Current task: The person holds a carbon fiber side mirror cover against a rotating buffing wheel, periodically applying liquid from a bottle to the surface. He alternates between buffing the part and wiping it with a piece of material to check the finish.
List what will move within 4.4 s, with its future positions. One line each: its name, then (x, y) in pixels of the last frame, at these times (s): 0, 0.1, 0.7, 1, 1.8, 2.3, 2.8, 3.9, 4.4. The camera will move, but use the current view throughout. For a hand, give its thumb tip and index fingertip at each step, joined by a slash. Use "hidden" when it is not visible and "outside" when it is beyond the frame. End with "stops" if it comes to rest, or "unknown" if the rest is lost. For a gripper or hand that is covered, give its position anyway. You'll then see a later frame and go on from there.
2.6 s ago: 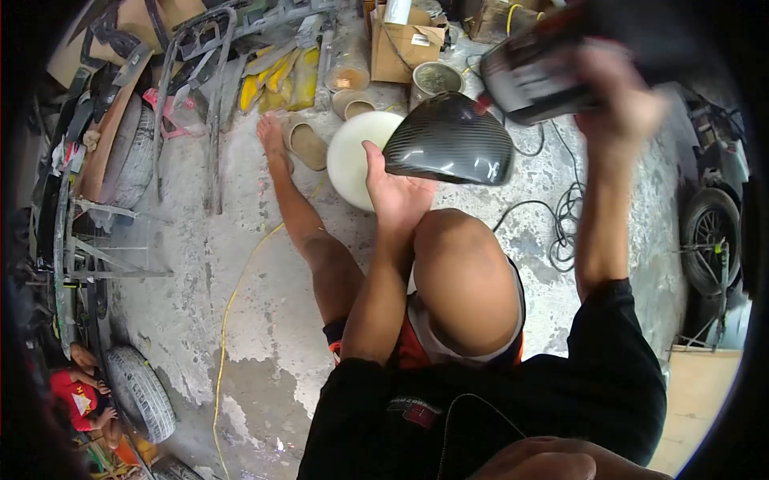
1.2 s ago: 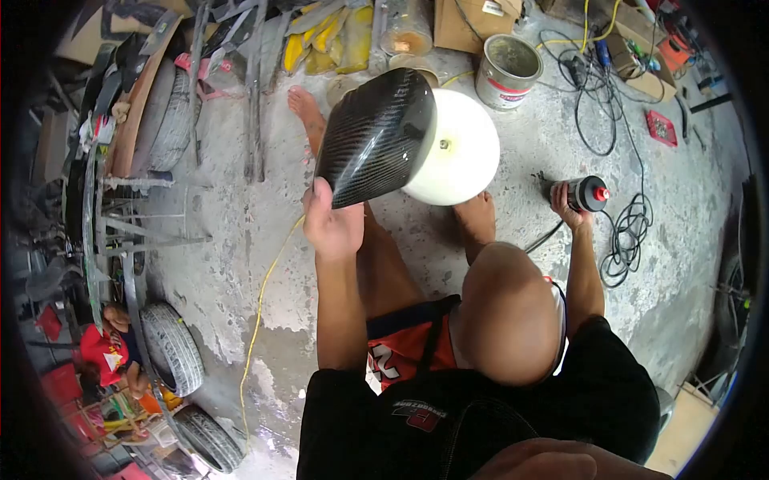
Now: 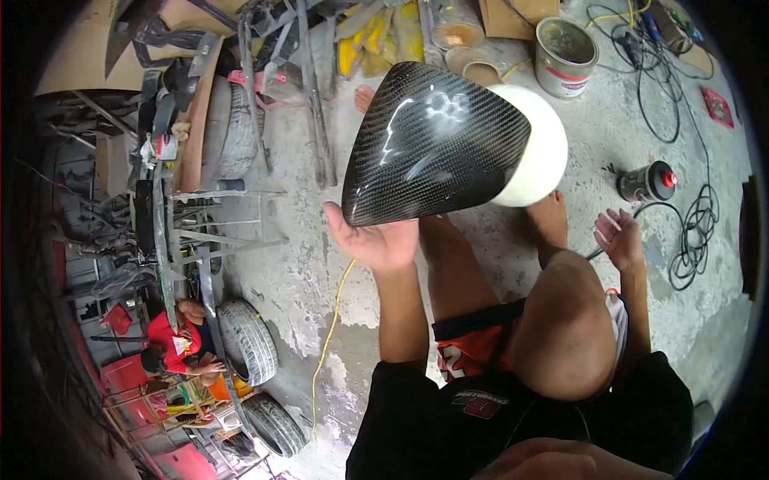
carbon fiber mirror cover: (430, 144) (439, 139) (530, 117) (524, 118) (515, 109) (512, 106) (548, 94) (628, 152) (626, 162)
left hand: (324, 210)/(354, 165) (331, 200)/(361, 156) (538, 190)/(538, 171) (528, 184)/(514, 169) (523, 175)/(509, 164) (521, 169)/(507, 158) (550, 144)/(534, 136) (415, 233)/(422, 224) (490, 200)/(489, 181)
right hand: (621, 210)/(606, 212) (627, 189)/(614, 180) (566, 165)/(567, 138) (550, 167)/(554, 155) (542, 157)/(549, 143) (537, 152)/(545, 136) (557, 136)/(573, 117) (669, 196)/(642, 171) (639, 199)/(635, 169)

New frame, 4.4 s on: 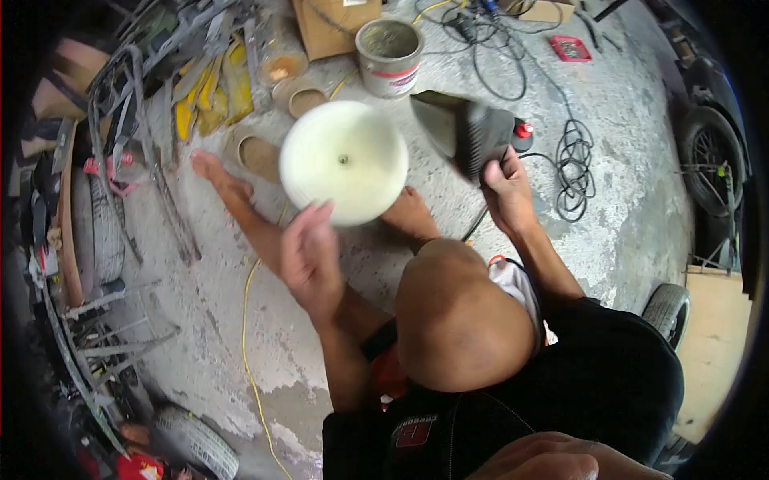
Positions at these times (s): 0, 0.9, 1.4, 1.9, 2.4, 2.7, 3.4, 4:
carbon fiber mirror cover: (466, 132) (397, 127) (392, 134) (374, 135) (360, 143) (364, 141) (435, 131) (432, 119)
left hand: (324, 228)/(318, 209) (395, 190)/(371, 179) (386, 188)/(365, 176) (366, 193)/(345, 177) (349, 209)/(330, 192) (358, 199)/(338, 187) (407, 190)/(393, 173) (393, 173)/(386, 165)
right hand: (491, 162)/(480, 135) (427, 183)/(406, 156) (414, 191)/(394, 162) (396, 204)/(375, 169) (385, 213)/(363, 176) (388, 210)/(368, 181) (444, 194)/(440, 174) (453, 173)/(436, 163)

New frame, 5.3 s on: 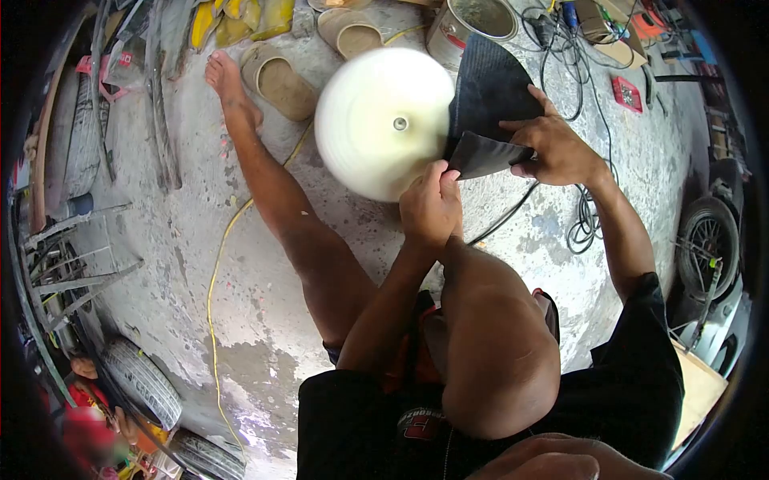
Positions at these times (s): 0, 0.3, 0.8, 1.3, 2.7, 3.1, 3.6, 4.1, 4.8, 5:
carbon fiber mirror cover: (493, 106) (515, 120) (465, 120) (459, 119) (597, 172) (582, 191) (546, 191) (472, 110) (435, 87) (450, 97)
left hand: (456, 173)/(443, 165) (478, 187)/(465, 170) (442, 179)/(424, 170) (448, 174)/(428, 173) (377, 193)/(433, 150) (478, 239)/(530, 145) (480, 246)/(468, 218) (441, 185)/(446, 170) (389, 137)/(399, 126) (406, 140)/(415, 129)
right hand: (520, 170)/(515, 155) (543, 189)/(536, 163) (470, 198)/(463, 173) (464, 189)/(453, 173) (640, 248)/(631, 197) (611, 220)/(565, 171) (654, 183)/(575, 148) (505, 104)/(506, 106) (483, 94)/(481, 89) (485, 103)/(484, 104)

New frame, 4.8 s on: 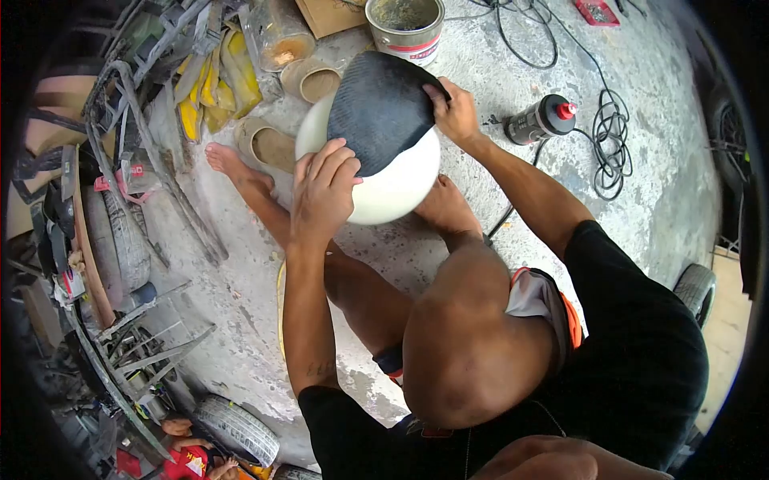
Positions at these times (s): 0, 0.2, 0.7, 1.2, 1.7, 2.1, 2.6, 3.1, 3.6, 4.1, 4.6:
carbon fiber mirror cover: (380, 110) (400, 111) (413, 133) (419, 127) (423, 118) (434, 98) (445, 91) (448, 111) (439, 118) (445, 130) (367, 147)
left hand: (354, 175)/(356, 163) (369, 170)/(371, 159) (386, 181)/(374, 172) (373, 160)/(370, 157) (383, 160)/(380, 153) (400, 144)/(395, 130) (427, 152)/(403, 121) (422, 172)/(405, 142) (329, 238)/(239, 173) (309, 280)/(309, 184) (266, 228)/(221, 165)
right hand: (434, 90)/(431, 86) (443, 96)/(445, 96) (460, 121)/(458, 114) (466, 117)/(472, 119) (481, 111)/(478, 105) (497, 102)/(491, 83) (513, 93)/(503, 69) (510, 108)/(502, 93) (476, 152)/(475, 162) (450, 240)/(418, 280) (431, 231)/(396, 281)

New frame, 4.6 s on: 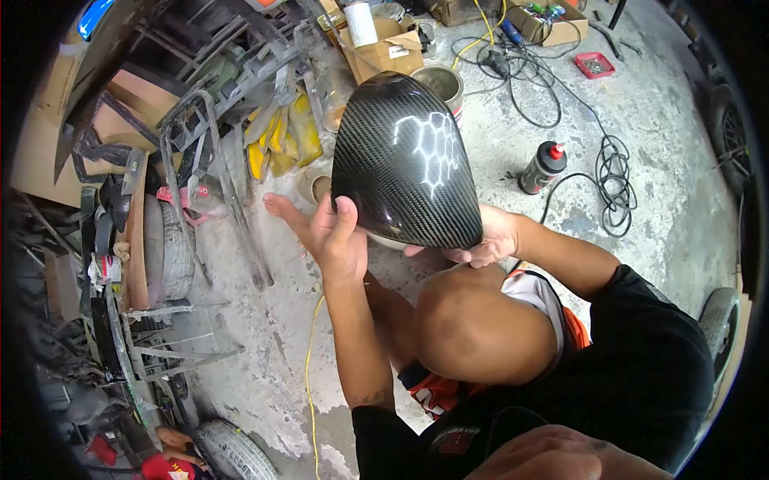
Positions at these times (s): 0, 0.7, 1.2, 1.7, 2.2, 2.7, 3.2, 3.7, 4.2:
carbon fiber mirror cover: (402, 162) (374, 174) (456, 195) (450, 181) (450, 170) (455, 172) (298, 190) (314, 226) (327, 243)
left hand: (337, 201)/(309, 168) (331, 209)/(335, 192) (456, 233)/(454, 232) (476, 215)/(467, 215) (503, 196)/(490, 193) (516, 188)/(505, 181) (227, 202)/(250, 173) (268, 239)/(284, 208) (276, 253)/(298, 239)
right hand: (443, 220)/(418, 258) (478, 169)/(476, 119) (489, 214)/(482, 174) (497, 165)/(498, 175) (500, 167)/(500, 178) (514, 173)/(494, 168) (547, 187)/(526, 184) (560, 187)/(523, 197) (544, 166)/(526, 167)

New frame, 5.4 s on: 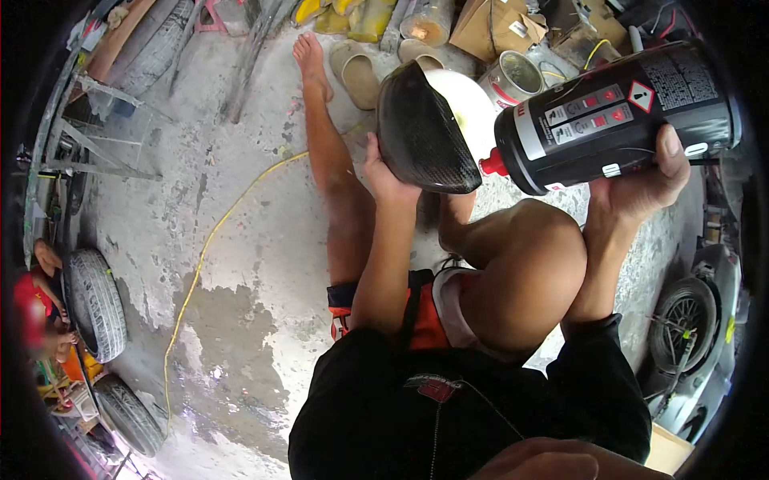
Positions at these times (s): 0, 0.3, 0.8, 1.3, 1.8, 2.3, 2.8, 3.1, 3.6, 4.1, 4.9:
carbon fiber mirror cover: (423, 132) (420, 132) (430, 131) (411, 135) (347, 134) (381, 117) (382, 129) (380, 125) (377, 129) (381, 81) (411, 45)
black polish bottle with red cap: (610, 120) (604, 116) (604, 125) (573, 123) (541, 216) (564, 203) stops
left hand: (369, 134)/(394, 110) (369, 132)/(395, 107) (375, 131)/(399, 105) (368, 134)/(391, 112) (299, 150)/(322, 138) (314, 126)/(352, 109) (314, 118)/(358, 104) (307, 114)/(360, 97) (311, 112)/(362, 98) (295, 102)/(318, 81) (441, 132)/(395, 92)
right hand: (666, 131)/(644, 73) (671, 121)/(641, 71) (668, 125)/(641, 80) (575, 120)/(556, 116) (535, 210)/(509, 211) (528, 194)/(517, 179) (552, 259)/(491, 167) (566, 170)/(496, 107) (573, 123)/(466, 86) (556, 178)/(512, 112) (540, 102)/(485, 46)

